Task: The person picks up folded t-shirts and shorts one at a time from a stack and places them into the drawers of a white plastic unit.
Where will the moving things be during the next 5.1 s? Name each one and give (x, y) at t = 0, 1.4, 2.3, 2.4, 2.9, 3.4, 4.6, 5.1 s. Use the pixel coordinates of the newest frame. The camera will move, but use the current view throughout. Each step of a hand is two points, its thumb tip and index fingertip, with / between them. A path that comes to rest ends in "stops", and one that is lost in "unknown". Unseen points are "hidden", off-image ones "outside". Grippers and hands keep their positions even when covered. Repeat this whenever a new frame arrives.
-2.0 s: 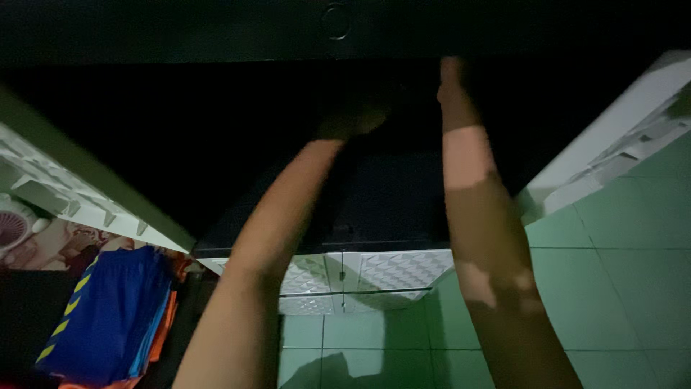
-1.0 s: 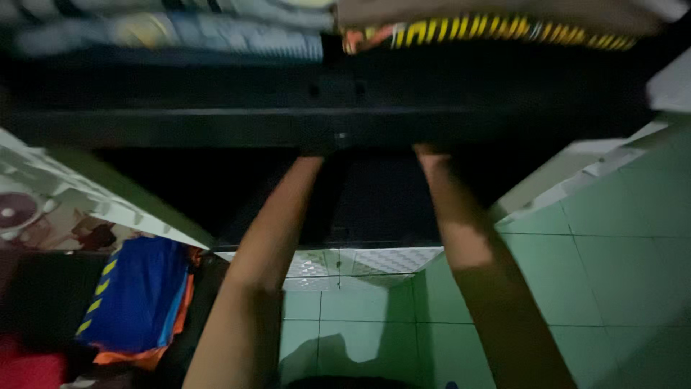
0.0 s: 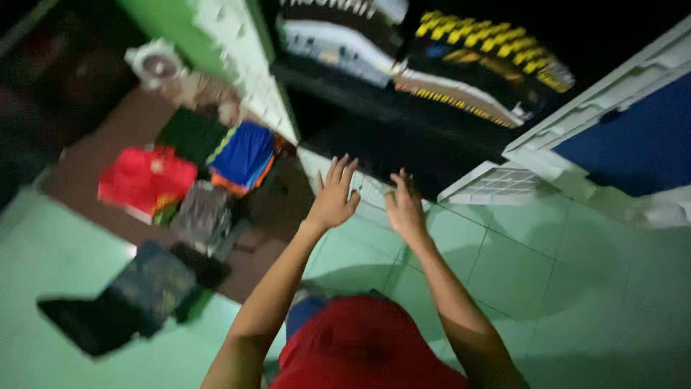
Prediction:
dark blue shorts with yellow chevrons: (242, 155) (242, 155) (242, 155) (242, 155) (195, 242) (198, 246) (115, 244) (86, 263)
left hand: (356, 196)/(354, 162) (149, 339)/(127, 315) (169, 283)/(153, 262) (168, 282)/(153, 261) (162, 286)/(148, 267) (170, 293)/(159, 277) (190, 283)/(189, 272) (70, 255)/(93, 240)
right hand: (390, 193)/(394, 175) (184, 304)/(189, 282) (200, 242)/(203, 228) (200, 239)/(203, 228) (205, 216)/(210, 199) (207, 226)/(205, 209) (98, 246)/(112, 219) (96, 227)/(98, 228)

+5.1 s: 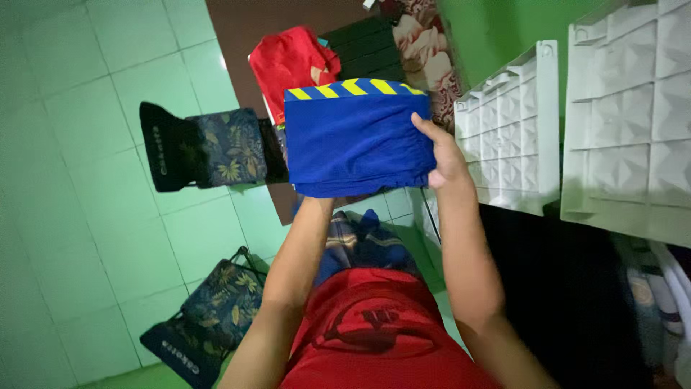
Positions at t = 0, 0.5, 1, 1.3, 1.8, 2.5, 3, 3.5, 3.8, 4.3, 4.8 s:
dark blue shorts with yellow chevrons: (356, 138) (340, 143) (520, 189) (683, 262) outside outside outside outside outside outside hidden
left hand: (339, 117)/(353, 108) (267, 115)/(309, 99) (424, 110)/(474, 118) (575, 157)/(606, 175) outside outside outside outside outside outside outside
right hand: (416, 118)/(399, 113) (414, 124)/(385, 119) (532, 208)/(523, 187) (628, 269)/(622, 247) outside outside outside outside outside outside outside

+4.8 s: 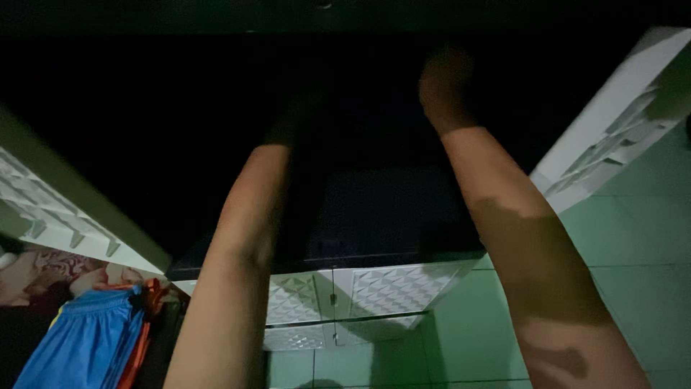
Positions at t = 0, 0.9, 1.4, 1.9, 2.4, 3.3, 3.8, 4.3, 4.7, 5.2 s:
left hand: (328, 63)/(332, 69) (364, 110)/(360, 107) (348, 126)/(344, 121) (349, 157)/(339, 148) (358, 277)/(318, 214) unknown
right hand: (434, 49)/(440, 47) (400, 87)/(402, 84) (386, 106)/(388, 106) (362, 162)/(367, 170) (395, 270)/(430, 221) unknown

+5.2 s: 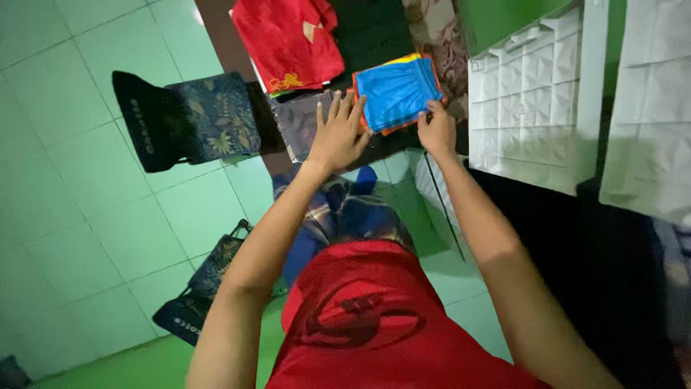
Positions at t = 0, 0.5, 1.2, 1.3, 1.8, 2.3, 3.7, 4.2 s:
light blue shorts with yellow stripe: (396, 93) (374, 83) (354, 92) (352, 96) (283, 46) (294, 111) outside outside
left hand: (371, 134)/(361, 96) (353, 133)/(344, 102) (333, 160)/(324, 138) (335, 165)/(326, 144) (327, 135)/(339, 139) (267, 64)/(316, 56) outside outside
right hand: (421, 112)/(428, 102) (399, 88)/(419, 67) (377, 104)/(391, 80) (371, 111)/(392, 86) (363, 81)/(358, 59) (428, 105)/(389, 87) outside outside

